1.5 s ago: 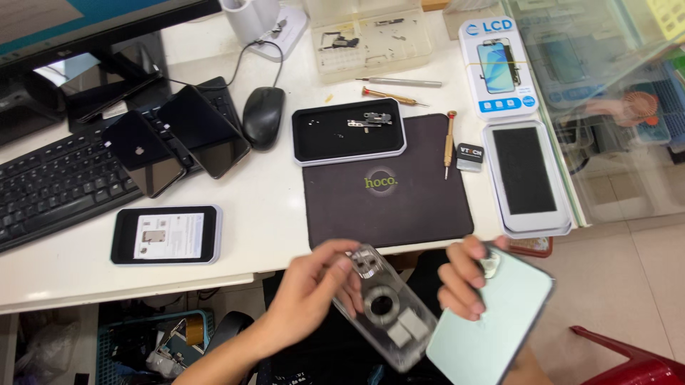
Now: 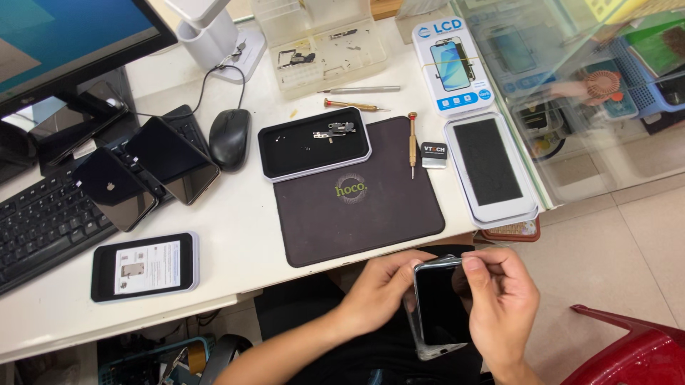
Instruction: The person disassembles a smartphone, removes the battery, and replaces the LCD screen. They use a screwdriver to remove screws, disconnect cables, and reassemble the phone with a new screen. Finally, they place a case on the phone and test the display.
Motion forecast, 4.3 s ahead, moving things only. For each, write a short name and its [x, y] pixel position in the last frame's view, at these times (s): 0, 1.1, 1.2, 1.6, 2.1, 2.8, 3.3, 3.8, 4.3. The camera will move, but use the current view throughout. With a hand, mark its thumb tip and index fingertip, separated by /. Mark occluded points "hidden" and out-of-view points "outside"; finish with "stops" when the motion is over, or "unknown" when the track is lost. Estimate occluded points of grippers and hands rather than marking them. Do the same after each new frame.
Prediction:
pale green smartphone: [443, 304] [538, 331] [546, 331] [557, 312] [535, 300] [487, 307] [361, 263] [342, 243] [341, 242]
clear phone case: [435, 311] hidden hidden [593, 367] outside outside hidden hidden hidden
left hand: [414, 261]/[437, 266] [553, 377]/[535, 292] [548, 376]/[546, 294] [555, 351]/[544, 277] [535, 343]/[530, 272] [507, 345]/[477, 269] [306, 218]/[380, 214] [284, 202]/[362, 207] [285, 202]/[358, 204]
right hand: [475, 262]/[471, 261] [573, 318]/[562, 318] [583, 321]/[572, 321] [590, 353]/[588, 326] outside [493, 374]/[490, 326] [394, 304]/[369, 277] [374, 268]/[363, 246] [376, 263]/[362, 244]

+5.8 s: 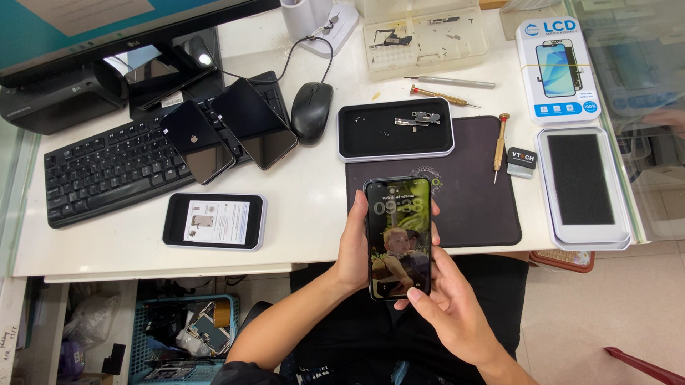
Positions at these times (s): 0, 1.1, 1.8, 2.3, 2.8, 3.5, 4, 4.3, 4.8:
pale green smartphone: [399, 238] [404, 247] [413, 269] [412, 276] [413, 281] [407, 264] [401, 254] [434, 255] [387, 203]
left hand: [354, 187]/[432, 209] [361, 204]/[428, 204] [393, 273]/[413, 205] [376, 279]/[422, 215] [379, 288]/[427, 228] [345, 211]/[412, 198] [342, 203]/[391, 187] [417, 298]/[433, 216] [424, 207]/[370, 182]
right hand: [412, 289]/[415, 239] [400, 310]/[421, 244] [393, 334]/[405, 261] [388, 327]/[426, 258] [387, 334]/[424, 260] [395, 312]/[441, 235] [395, 303]/[438, 225] [425, 286]/[449, 189] [518, 162]/[545, 74]

